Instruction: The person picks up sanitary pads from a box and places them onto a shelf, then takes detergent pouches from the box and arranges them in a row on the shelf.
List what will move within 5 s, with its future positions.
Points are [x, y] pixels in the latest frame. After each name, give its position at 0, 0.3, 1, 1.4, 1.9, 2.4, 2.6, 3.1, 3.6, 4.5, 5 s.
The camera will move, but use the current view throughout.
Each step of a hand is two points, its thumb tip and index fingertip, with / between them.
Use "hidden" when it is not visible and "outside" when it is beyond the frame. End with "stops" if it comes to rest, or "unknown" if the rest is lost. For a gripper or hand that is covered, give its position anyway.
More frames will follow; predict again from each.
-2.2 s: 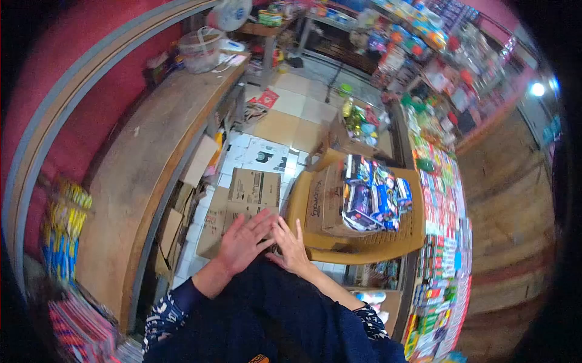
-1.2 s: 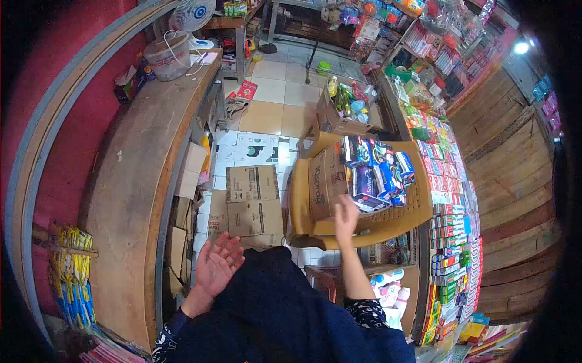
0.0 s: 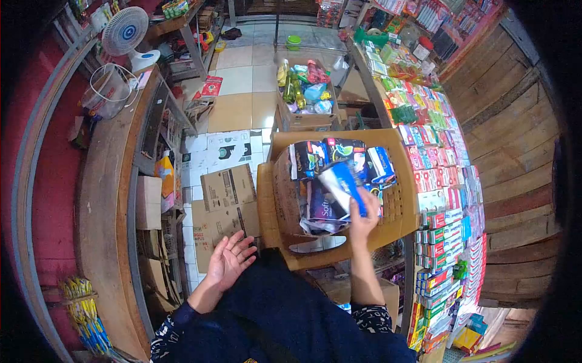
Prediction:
small blue Relax Night pad pack: [342, 189] [262, 220] [261, 226] [304, 213] [319, 212] [319, 212] [319, 212] [319, 212] [319, 212] hidden hidden
purple Softex pad pack: [324, 205] [324, 205] [335, 198] [364, 200] [290, 221] [228, 237] [225, 240] [232, 239] [227, 245] [164, 341] [163, 358]
large black and blue Relax Night pad pack: [346, 152] [346, 152] [346, 152] [346, 152] [346, 152] [346, 152] [347, 159] [355, 153] [259, 204] [152, 348] [132, 343]
left hand: [226, 237]/[242, 232] [250, 224]/[236, 211] [254, 222]/[233, 212] [298, 203]/[281, 198] [286, 228]/[269, 205] [216, 246]/[200, 230] [214, 250]/[196, 234] [221, 249]/[204, 232] [210, 264]/[194, 246] [156, 355]/[142, 344] outside
right hand: [354, 201]/[359, 191] [270, 244]/[272, 227] [330, 213]/[331, 204] [386, 213]/[388, 205] [295, 246]/[293, 237] [339, 183]/[340, 168] [342, 180]/[343, 173] [371, 168]/[373, 167] [300, 223]/[297, 220] [125, 330]/[121, 324] [110, 327]/[108, 325]

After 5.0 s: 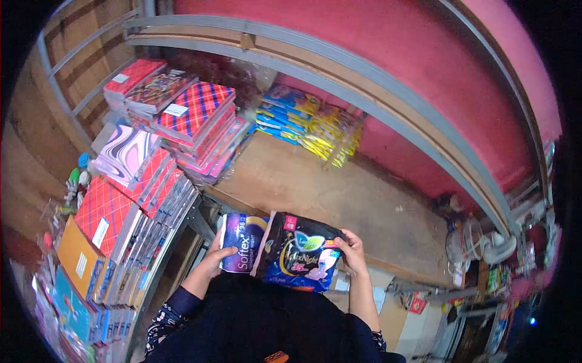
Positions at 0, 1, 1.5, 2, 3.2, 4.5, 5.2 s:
purple Softex pad pack: [243, 244] [222, 220] [227, 207] [247, 192] [248, 174] stops
large black and blue Relax Night pad pack: [299, 253] [261, 144] [257, 132] [259, 132] [261, 134] [268, 142] [268, 142]
left hand: [237, 252]/[232, 221] [202, 221]/[195, 203] [206, 200]/[208, 184] [224, 176]/[225, 159] [250, 198]/[252, 173] [335, 322]/[354, 313] outside
right hand: [334, 240]/[333, 231] [261, 178]/[261, 156] [260, 160]/[259, 143] [261, 178]/[269, 166] [252, 150]/[258, 138] [343, 317]/[354, 308] outside

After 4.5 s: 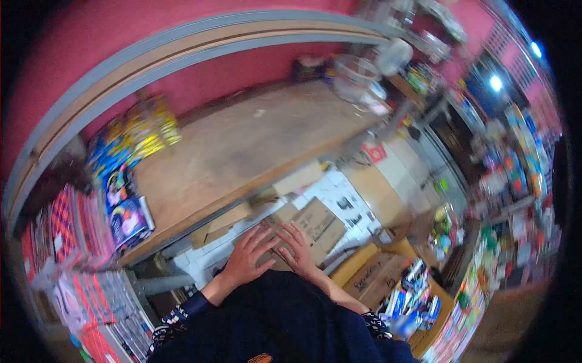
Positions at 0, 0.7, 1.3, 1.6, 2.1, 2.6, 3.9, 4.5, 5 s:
small blue Relax Night pad pack: [397, 306] [397, 306] [397, 306] [397, 306] [397, 306] [397, 305] [223, 196] [157, 205] [156, 210]
black and blue pad pack with white edges: [416, 275] [416, 275] [416, 275] [423, 275] [392, 259] [369, 257] [141, 228] [108, 245] [112, 250]
left hand: [273, 261]/[279, 241] [371, 283]/[387, 270] [378, 284]/[392, 272] [382, 283]/[395, 267] [391, 270]/[401, 238] [377, 252]/[369, 229] [118, 236]/[127, 227] [92, 256]/[99, 247] [95, 260]/[102, 252]
right hand: [279, 249]/[279, 234] [383, 278]/[390, 270] [411, 283]/[419, 284] [427, 283]/[427, 287] [403, 280]/[409, 275] [397, 310]/[402, 309] [244, 178]/[241, 187] [168, 187]/[166, 174] [167, 194]/[167, 184]

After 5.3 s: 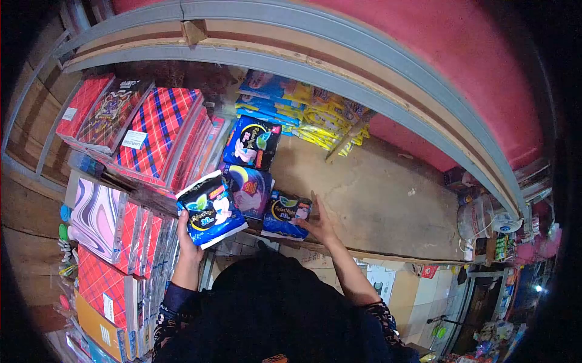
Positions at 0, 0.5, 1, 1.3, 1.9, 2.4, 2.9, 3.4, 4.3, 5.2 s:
black and blue pad pack with white edges: [211, 211] [217, 210] [249, 209] [265, 207] [300, 186] [306, 183] [295, 175] stops
left hand: [183, 210]/[196, 202] [189, 210]/[201, 202] [224, 205]/[225, 191] [239, 201]/[239, 180] [263, 207]/[259, 184] [272, 210]/[270, 188] [281, 198]/[273, 170] [303, 229]/[302, 195] [284, 208]/[285, 181] [300, 226]/[298, 193]
right hand: [297, 222]/[313, 195] [280, 231]/[283, 207] [284, 221]/[297, 188] [284, 216]/[299, 177] [319, 201]/[332, 171] [323, 197]/[338, 169] [305, 178]/[310, 165] [305, 181]/[305, 170] [298, 225]/[309, 203] [312, 225]/[316, 212]

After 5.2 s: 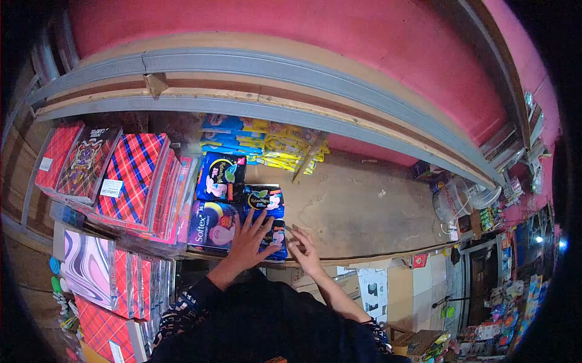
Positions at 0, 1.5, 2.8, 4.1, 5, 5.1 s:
bright blue Relax Night pad pack: hidden outside outside outside [352, 335] [340, 322]
blue Laurier pad pack with white stripe: hidden outside outside outside [401, 355] [392, 346]
left hand: [278, 248]/[271, 218] outside outside outside [367, 347]/[365, 315] [355, 333]/[354, 300]
right hand: [290, 245]/[292, 232] outside outside outside [404, 351]/[418, 334] [393, 344]/[402, 323]

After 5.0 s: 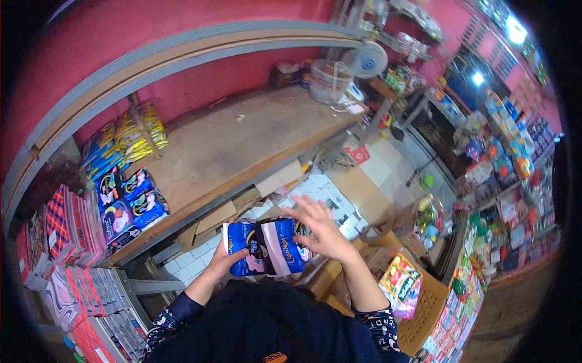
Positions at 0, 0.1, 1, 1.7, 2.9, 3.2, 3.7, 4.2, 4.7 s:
bright blue Relax Night pad pack: [244, 249] [225, 241] [143, 222] [138, 221] [121, 240] [120, 239] [122, 239] [123, 243] [111, 225]
blue Laurier pad pack with white stripe: [284, 246] [256, 237] [154, 157] [133, 142] [112, 156] [109, 166] [127, 165] [122, 164] [108, 162]
left hand: [248, 252]/[232, 221] [226, 242]/[213, 212] [133, 222]/[121, 219] [129, 221]/[115, 219] [106, 239]/[100, 234] [104, 237]/[96, 234] [108, 238]/[100, 232] [108, 241]/[101, 234] [99, 226]/[96, 220]
right hand: [295, 240]/[288, 211] [264, 235]/[251, 207] [168, 145]/[172, 142] [143, 139]/[147, 138] [113, 148]/[109, 149] [116, 168]/[108, 164] [123, 173]/[121, 165] [123, 184]/[123, 164] [116, 191]/[110, 174]

